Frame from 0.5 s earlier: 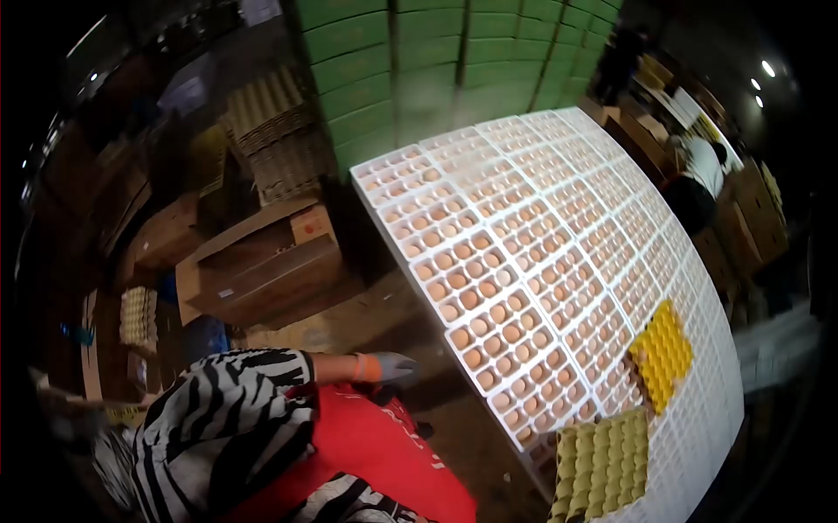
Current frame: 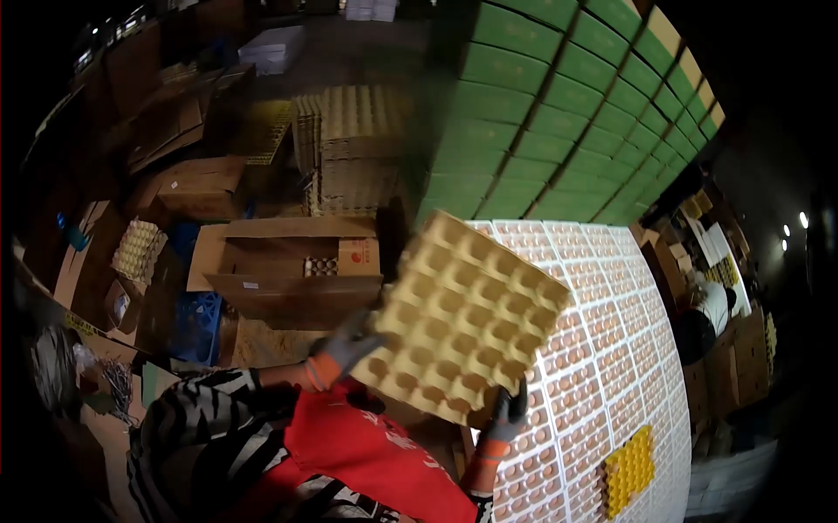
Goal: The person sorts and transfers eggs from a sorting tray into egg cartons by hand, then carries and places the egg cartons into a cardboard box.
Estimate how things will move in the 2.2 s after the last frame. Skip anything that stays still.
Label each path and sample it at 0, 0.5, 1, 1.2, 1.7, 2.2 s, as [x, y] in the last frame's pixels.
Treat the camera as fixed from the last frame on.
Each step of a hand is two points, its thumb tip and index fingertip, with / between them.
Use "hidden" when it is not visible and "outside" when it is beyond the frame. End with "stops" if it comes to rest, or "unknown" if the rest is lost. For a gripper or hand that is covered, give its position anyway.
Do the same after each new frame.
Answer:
empty pulp egg tray: [465, 318] [330, 97] [364, 118] [364, 114] [365, 105] [365, 105]
left hand: [378, 338]/[376, 313] [289, 113]/[287, 109] [327, 122]/[322, 124] [334, 110]/[323, 101] [330, 102]/[334, 107] [326, 104]/[333, 110]
right hand: [504, 395]/[521, 378] [363, 246]/[377, 233] [364, 260]/[377, 254] [360, 251]/[373, 242] [366, 176]/[371, 174] [369, 139]/[374, 145]

